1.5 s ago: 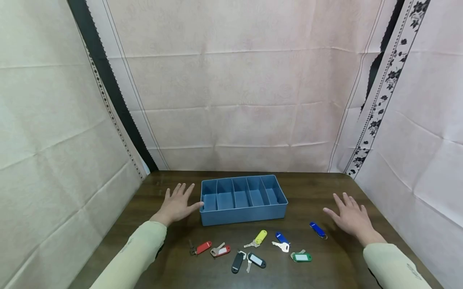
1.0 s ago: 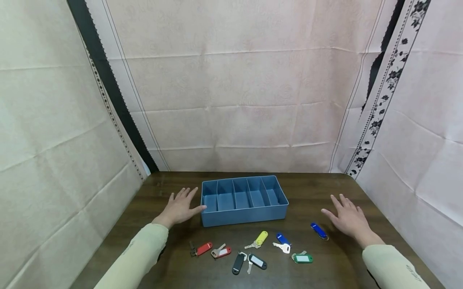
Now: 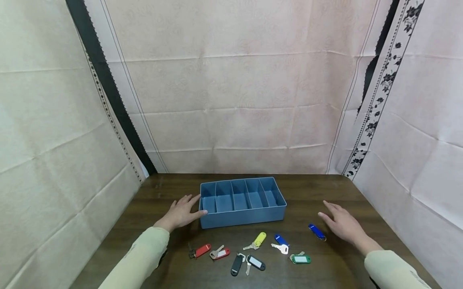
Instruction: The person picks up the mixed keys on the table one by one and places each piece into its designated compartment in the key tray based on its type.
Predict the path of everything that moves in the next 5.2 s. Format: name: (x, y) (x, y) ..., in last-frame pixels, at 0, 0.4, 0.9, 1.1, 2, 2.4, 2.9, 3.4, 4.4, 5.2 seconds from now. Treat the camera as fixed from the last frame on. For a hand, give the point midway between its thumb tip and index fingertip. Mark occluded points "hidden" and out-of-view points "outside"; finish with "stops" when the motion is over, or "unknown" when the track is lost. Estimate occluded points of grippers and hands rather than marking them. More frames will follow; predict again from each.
key with blue tag: (317, 232) (317, 232) (317, 232) (317, 232) (317, 232) (316, 233) (315, 233) (313, 226) (302, 210) (290, 189)
right hand: (320, 208) (320, 214) (322, 223) (323, 227) (321, 239) (321, 240) (320, 239) (319, 227) (304, 204) (292, 184)

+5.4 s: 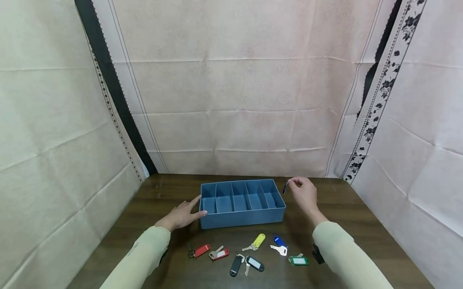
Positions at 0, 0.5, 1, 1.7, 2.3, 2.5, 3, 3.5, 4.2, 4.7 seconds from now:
key with blue tag: (285, 188) (275, 186) (271, 206) stops
right hand: (288, 182) (277, 179) (277, 179) (285, 179) (290, 183) (291, 184) (293, 186) (299, 190) (299, 208) (296, 220)

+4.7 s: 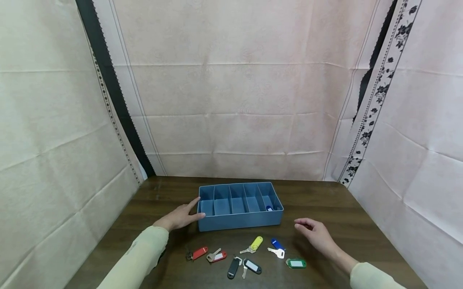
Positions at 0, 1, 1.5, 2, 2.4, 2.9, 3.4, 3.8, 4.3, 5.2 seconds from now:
key with blue tag: (277, 248) (277, 248) (277, 248) (277, 248) (278, 241) (284, 233) (284, 213) (279, 203) (273, 197) (270, 193)
right hand: (294, 223) (283, 246) (282, 252) (282, 251) (282, 240) (283, 223) (283, 202) (279, 192) (273, 188) (270, 183)

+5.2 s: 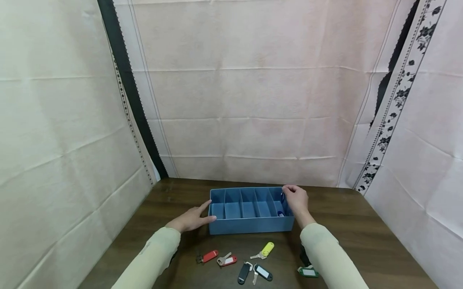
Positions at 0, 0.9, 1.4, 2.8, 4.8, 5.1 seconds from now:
key with blue tag: (282, 197) (287, 213) stops
right hand: (282, 187) (289, 185) (291, 186) (302, 220) (297, 271) (297, 270)

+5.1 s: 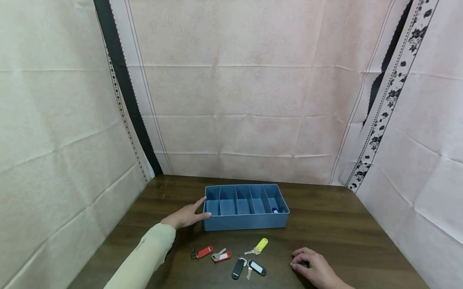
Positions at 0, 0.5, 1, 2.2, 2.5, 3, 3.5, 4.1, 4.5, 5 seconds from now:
key with green tag: (303, 264) (299, 259) (288, 256) (270, 205) (268, 200) (261, 195) (260, 195) (259, 211) stops
right hand: (290, 265) (288, 259) (282, 247) (270, 198) (269, 191) (262, 186) (261, 186) (263, 186) stops

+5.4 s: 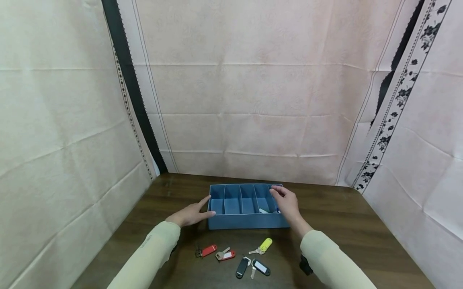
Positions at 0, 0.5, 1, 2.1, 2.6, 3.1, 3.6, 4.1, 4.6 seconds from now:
right hand: (269, 188) (268, 190) (269, 195) (272, 220) (272, 236) (267, 244) (263, 247) stops

